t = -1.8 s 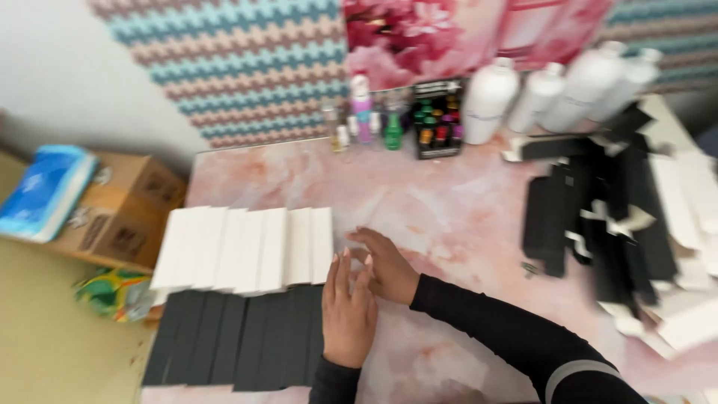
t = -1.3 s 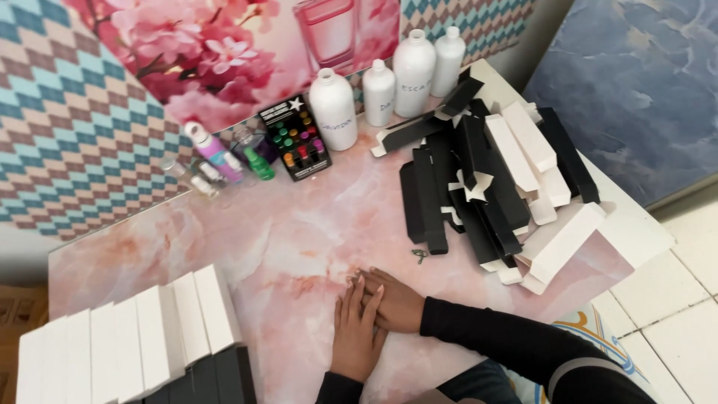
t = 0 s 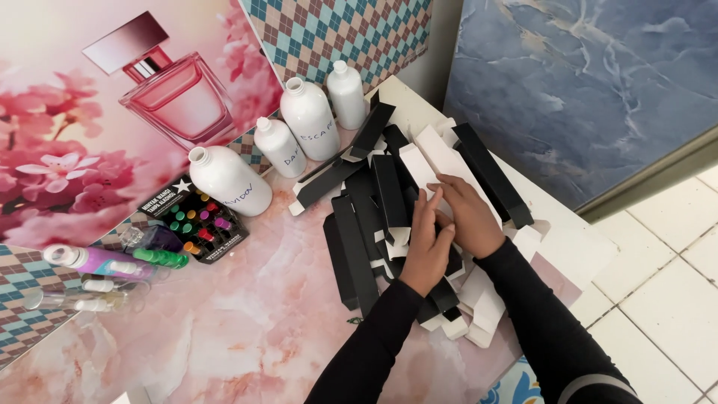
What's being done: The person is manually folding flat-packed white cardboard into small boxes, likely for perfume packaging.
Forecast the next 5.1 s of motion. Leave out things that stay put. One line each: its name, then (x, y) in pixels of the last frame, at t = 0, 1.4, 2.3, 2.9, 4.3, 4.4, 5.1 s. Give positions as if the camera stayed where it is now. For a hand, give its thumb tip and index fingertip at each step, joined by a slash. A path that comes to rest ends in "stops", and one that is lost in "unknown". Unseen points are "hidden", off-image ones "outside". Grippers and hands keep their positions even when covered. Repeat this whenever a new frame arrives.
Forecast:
white cardboard perfume box: (429, 185) (426, 179) (291, 365) stops
left hand: (449, 229)/(438, 189) (450, 213)/(426, 178) (282, 359)/(253, 338) (284, 375)/(261, 348) (264, 373)/(252, 349) stops
right hand: (437, 210)/(430, 187) (433, 213)/(427, 183) (290, 374)/(279, 357) (279, 334)/(281, 326) (274, 359)/(272, 356) (266, 343)/(264, 339) (288, 387)/(296, 386)

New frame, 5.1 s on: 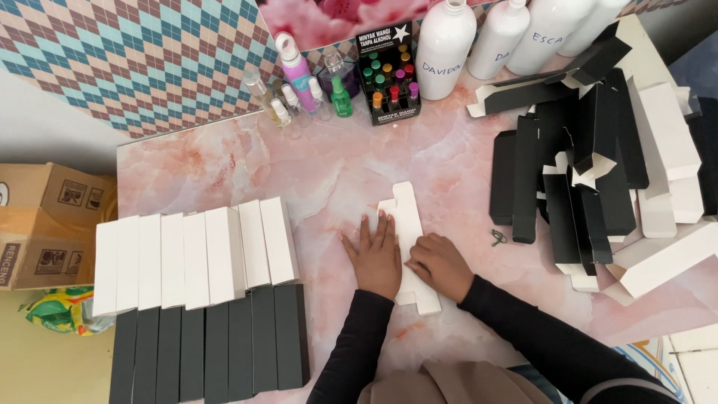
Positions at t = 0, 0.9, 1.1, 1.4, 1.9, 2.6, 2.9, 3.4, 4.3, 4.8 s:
left hand: (394, 242)/(390, 218) (411, 242)/(404, 220) (410, 241)/(401, 219) (411, 240)/(401, 218) (410, 244)/(400, 218) (399, 263)/(389, 237) (410, 264)/(396, 236) (428, 266)/(426, 239) (430, 260)/(415, 230) (422, 257)/(410, 230)
right hand: (409, 264)/(417, 267) (418, 206)/(423, 205) (420, 211)/(425, 212) (426, 260)/(438, 262) (441, 290)/(448, 295) (423, 260)/(414, 242) (421, 263)/(414, 243) (434, 266)/(427, 252) (440, 260)/(447, 262) (433, 252)/(428, 247)

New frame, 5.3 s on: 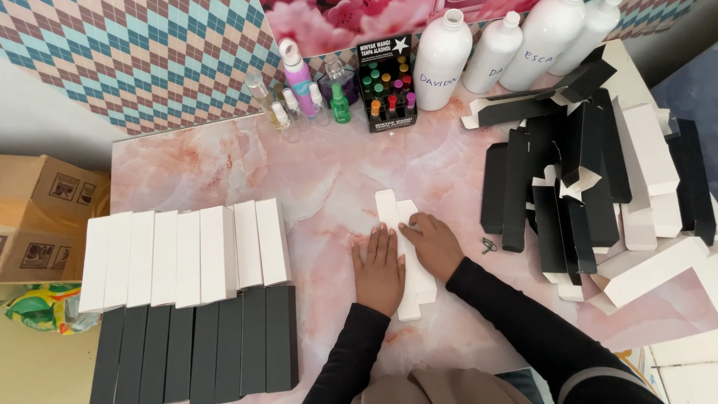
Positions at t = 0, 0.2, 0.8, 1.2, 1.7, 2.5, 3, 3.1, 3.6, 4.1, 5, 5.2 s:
white cardboard perfume box: (408, 256) (407, 255) (408, 255) (409, 254) (408, 255) (407, 254) (396, 252) (397, 252) (396, 254) (398, 262) (406, 284) (407, 285)
left hand: (403, 256)/(393, 231) (403, 255)/(393, 230) (417, 262)/(401, 232) (417, 261)/(406, 233) (418, 261)/(406, 232) (400, 256)/(384, 228) (401, 263)/(372, 226) (400, 262)/(371, 226) (406, 266)/(378, 230) (395, 262)/(365, 225) (403, 262)/(380, 228) (406, 265)/(380, 228)
right hand: (414, 235)/(401, 230) (417, 261)/(407, 259) (431, 278)/(426, 275) (419, 209)/(421, 209) (433, 270)/(438, 271) (422, 250)/(423, 234) (410, 254)/(416, 222) (406, 257)/(417, 215) (405, 251)/(395, 232) (414, 244)/(420, 213) (409, 253)/(411, 245) (410, 247)/(414, 245)

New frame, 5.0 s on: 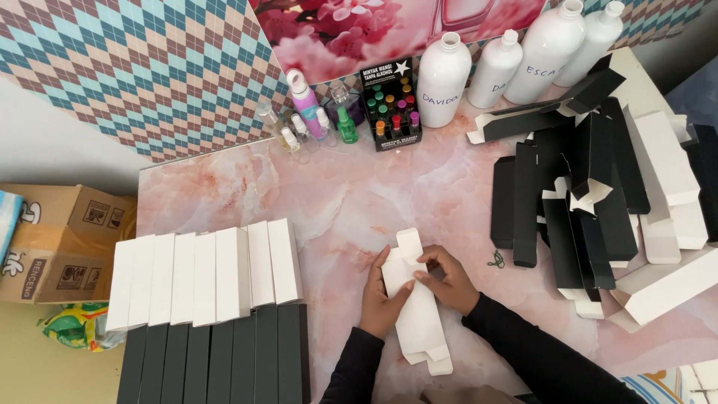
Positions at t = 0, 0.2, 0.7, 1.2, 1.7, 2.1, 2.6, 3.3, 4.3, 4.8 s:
white cardboard perfume box: (415, 303) (417, 304) (420, 309) (421, 310) (417, 309) (412, 312) (412, 310) (409, 308) (416, 292) (404, 271)
left hand: (412, 282)/(388, 248) (414, 284)/(388, 248) (416, 287)/(395, 266) (416, 285)/(399, 263) (411, 279)/(397, 262) (408, 279)/(396, 259) (404, 274)/(390, 256) (402, 274)/(386, 256) (414, 286)/(393, 249) (389, 276)/(379, 244)
right hand: (418, 272)/(420, 264) (419, 266)/(423, 264) (421, 267)/(414, 251) (419, 269)/(418, 244) (417, 267)/(413, 246) (419, 268)/(417, 268) (418, 266)/(417, 267) (421, 267)/(419, 266) (422, 270)/(425, 242) (419, 270)/(413, 254)

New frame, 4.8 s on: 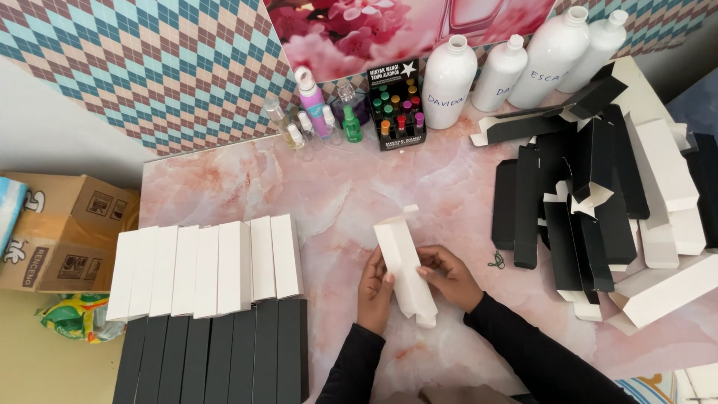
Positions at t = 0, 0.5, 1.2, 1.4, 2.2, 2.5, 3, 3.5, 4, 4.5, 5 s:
white cardboard perfume box: (405, 269) (405, 258) (393, 260) (407, 271) (412, 279) (412, 283) (412, 283) (414, 288) stops
left hand: (391, 274)/(382, 242) (410, 286)/(391, 256) (373, 266)/(377, 247) (384, 274)/(392, 252) (402, 295)/(394, 274) (403, 300)/(414, 281) (402, 299)/(412, 281) (411, 303)/(413, 283) (411, 308)/(392, 280) (416, 311)/(397, 284) (417, 316)/(406, 292)
right hand: (420, 269)/(414, 253) (424, 283)/(422, 254) (413, 325)/(456, 286) (413, 303)/(442, 259) (427, 295)/(430, 263) (420, 299)/(416, 274) (419, 301)/(410, 276) (434, 305)/(423, 280) (433, 303)/(430, 259) (437, 294)/(429, 289) (435, 295)/(425, 294)

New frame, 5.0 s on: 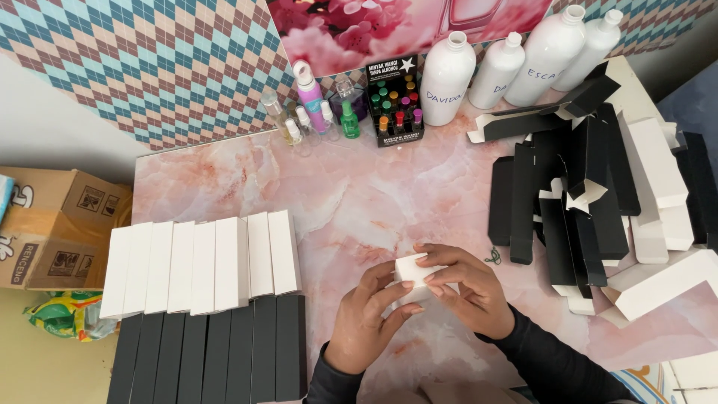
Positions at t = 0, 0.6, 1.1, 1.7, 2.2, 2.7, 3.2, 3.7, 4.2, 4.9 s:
white cardboard perfume box: (413, 281) (386, 258) (422, 259) (405, 271) (407, 275) (405, 279) (405, 277) (406, 276) (406, 278) (405, 266)
left hand: (418, 306)/(408, 282) (347, 270)/(322, 267) (398, 289)/(363, 260) (409, 288)/(404, 258) (410, 293)/(407, 270) (411, 292)/(405, 269) (409, 292)/(402, 287) (400, 292)/(401, 283) (403, 298)/(406, 288) (419, 313)/(401, 268)
right hand: (436, 286)/(427, 285) (390, 333)/(380, 312) (416, 278)/(424, 228) (420, 287)/(410, 261) (420, 293)/(407, 272) (422, 284)/(414, 275) (427, 290)/(414, 285) (424, 290)/(415, 285) (423, 295)/(414, 289) (402, 255)/(411, 218)

